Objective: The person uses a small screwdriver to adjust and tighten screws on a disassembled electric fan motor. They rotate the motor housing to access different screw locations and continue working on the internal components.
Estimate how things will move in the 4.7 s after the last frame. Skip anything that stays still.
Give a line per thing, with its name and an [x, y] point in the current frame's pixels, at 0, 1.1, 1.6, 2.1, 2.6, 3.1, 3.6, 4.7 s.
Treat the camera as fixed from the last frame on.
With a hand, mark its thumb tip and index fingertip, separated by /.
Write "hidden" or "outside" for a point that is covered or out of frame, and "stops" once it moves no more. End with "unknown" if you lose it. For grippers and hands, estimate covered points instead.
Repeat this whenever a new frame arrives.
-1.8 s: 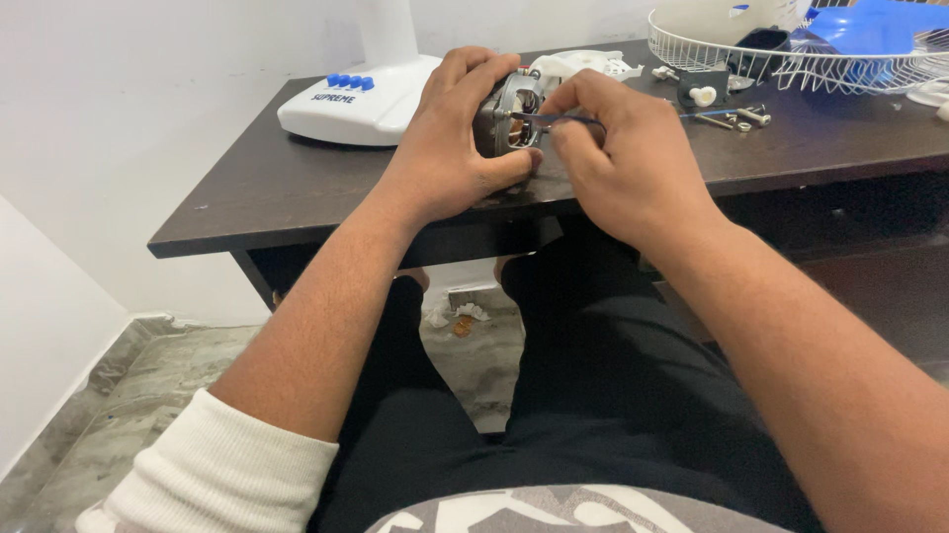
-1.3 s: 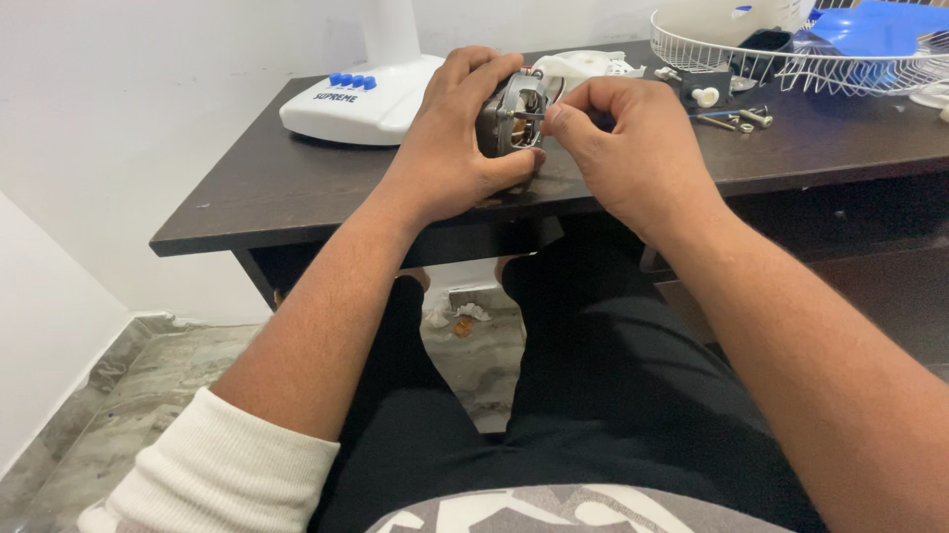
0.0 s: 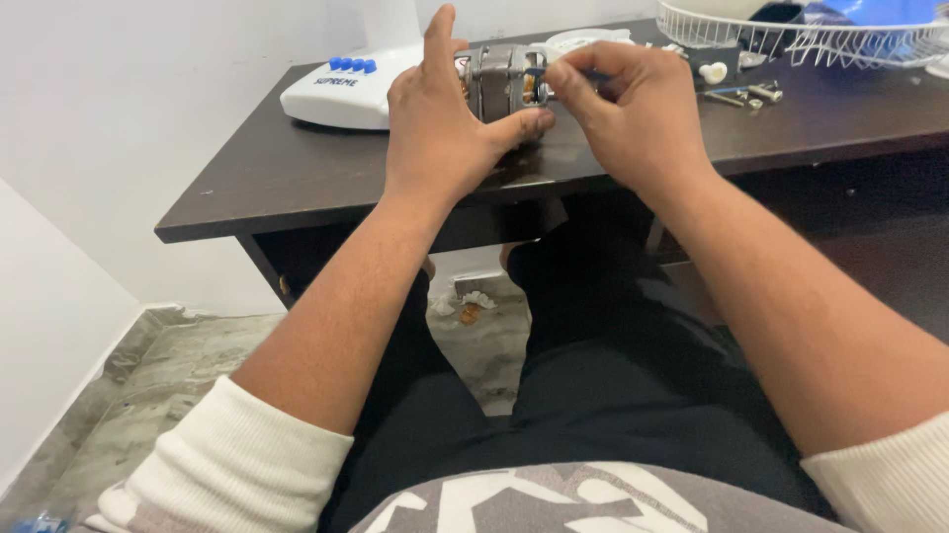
metal fan motor: [501, 83] [509, 102] [509, 103] [510, 102] [511, 101] [507, 98] stops
left hand: [549, 127]/[450, 11] [507, 90]/[491, 45] [507, 93]/[491, 46] [505, 92]/[490, 46] [507, 94]/[491, 45] [528, 108]/[487, 45] [535, 119]/[487, 43] [528, 123]/[485, 45]
right hand: [550, 70]/[550, 70] [578, 71]/[567, 72] [577, 76]/[567, 81] [583, 74]/[563, 87] [578, 75]/[566, 79] [575, 75]/[570, 81] [599, 48]/[578, 79] [569, 73]/[565, 99]

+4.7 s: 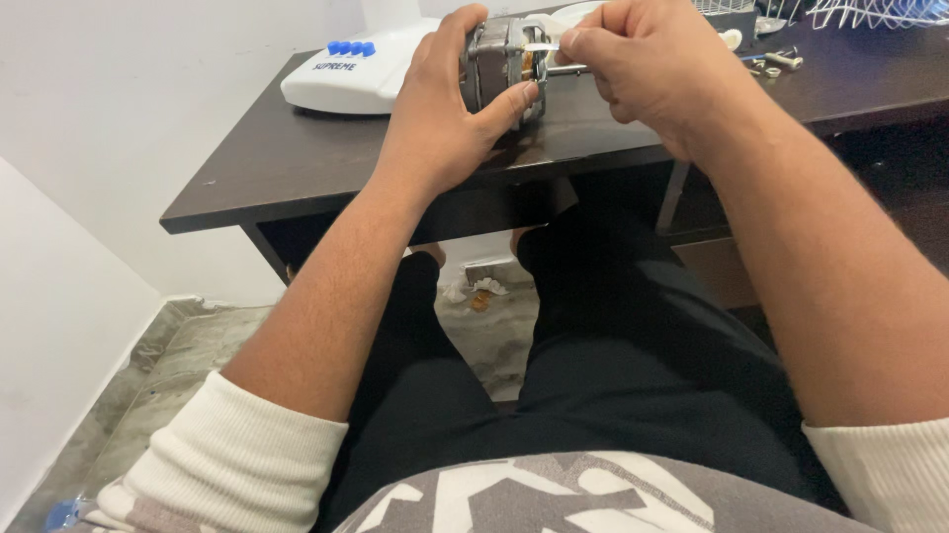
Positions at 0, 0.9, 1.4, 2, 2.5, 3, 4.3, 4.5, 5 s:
small blue screwdriver: [555, 47] [557, 49] [556, 41] [584, 36] [581, 36] [637, 47] hidden hidden hidden
right hand: [570, 41]/[565, 70] [579, 50]/[573, 60] [580, 34]/[575, 46] [564, 38]/[577, 41] [556, 38]/[568, 42] [662, 42]/[640, 55] [533, 25]/[543, 51] [533, 42]/[543, 51] [536, 45]/[540, 36]

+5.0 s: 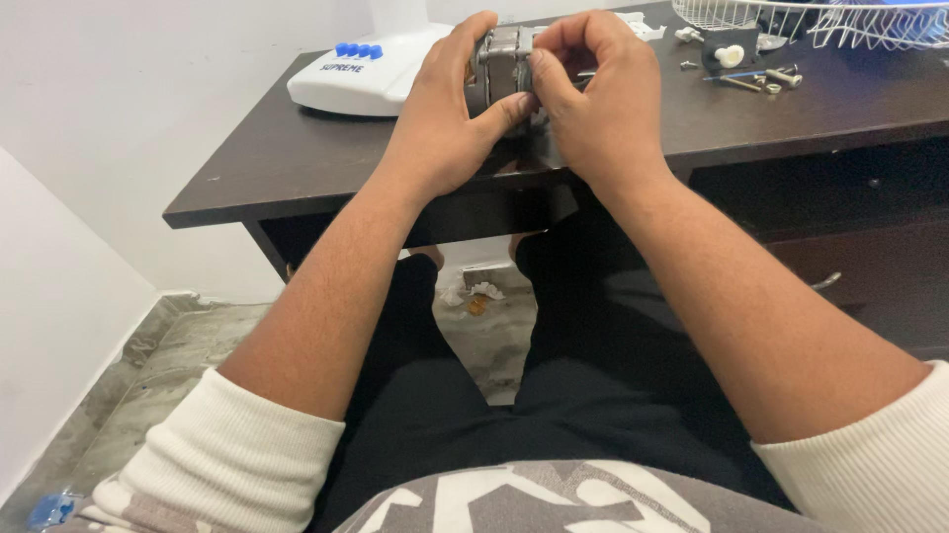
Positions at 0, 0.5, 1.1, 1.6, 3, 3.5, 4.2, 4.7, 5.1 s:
left hand: [527, 107]/[482, 19] [528, 107]/[486, 16] [530, 110]/[485, 22] [447, 192]/[426, 160] [421, 329]/[418, 317] [633, 448]/[601, 396] [587, 326]/[604, 249] [529, 80]/outside [532, 97]/[492, 24]

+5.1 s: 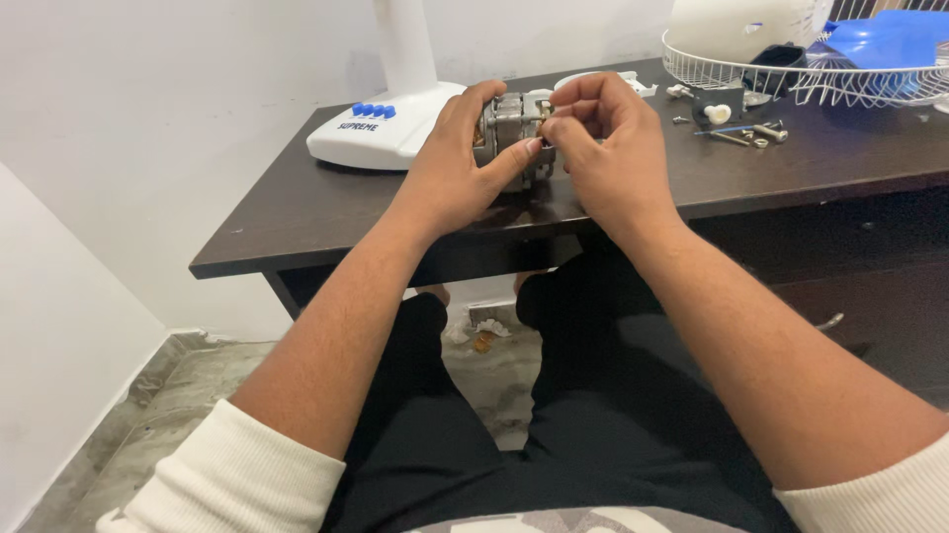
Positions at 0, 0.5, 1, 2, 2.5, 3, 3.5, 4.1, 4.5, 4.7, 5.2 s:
left hand: [534, 151]/[498, 86] [533, 152]/[499, 86] [535, 153]/[501, 92] [537, 158]/[503, 93] [533, 159]/[502, 94] [533, 160]/[502, 93] [533, 163]/[501, 94] [533, 166]/[501, 95] stops
right hand: [551, 120]/[556, 109] [541, 107]/[553, 127] [549, 113]/[552, 126] [547, 107]/[548, 120] [540, 115]/[545, 123] [549, 115]/[549, 113] [550, 118]/[562, 94] [545, 114]/[552, 124] [545, 120]/[553, 128] [541, 114]/[549, 136] [540, 113]/[549, 140]

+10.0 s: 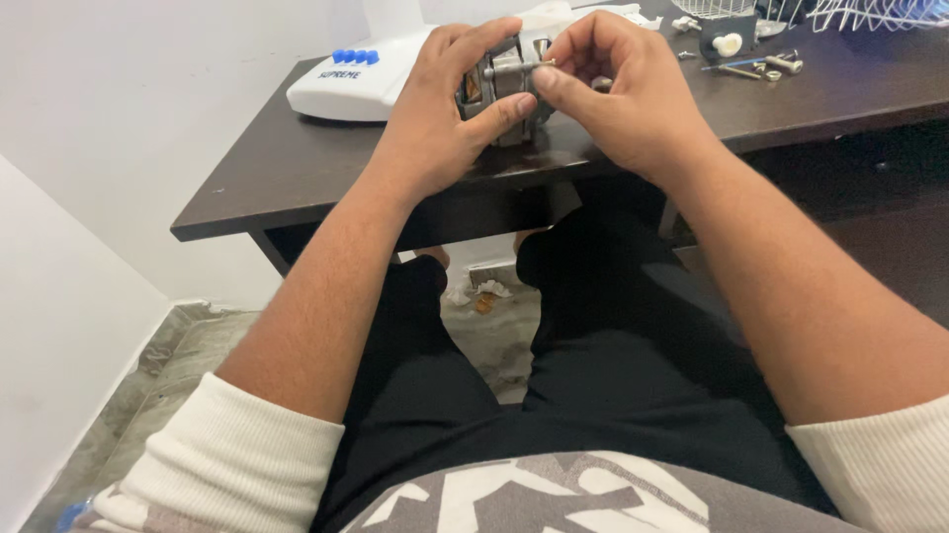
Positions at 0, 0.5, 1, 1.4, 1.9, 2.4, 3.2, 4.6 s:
left hand: [531, 112]/[512, 29] [532, 116]/[528, 34] [542, 152]/[523, 32] [536, 141]/[519, 37] [531, 157]/[522, 31] [531, 145]/[528, 32] [539, 149]/[532, 50] [535, 119]/[516, 43]
right hand: [544, 77]/[554, 76] [547, 50]/[554, 89] [547, 59]/[552, 77] [545, 57]/[558, 69] [556, 69]/[572, 70] [551, 56]/[563, 54] [551, 60]/[566, 93] [605, 141]/[612, 93]

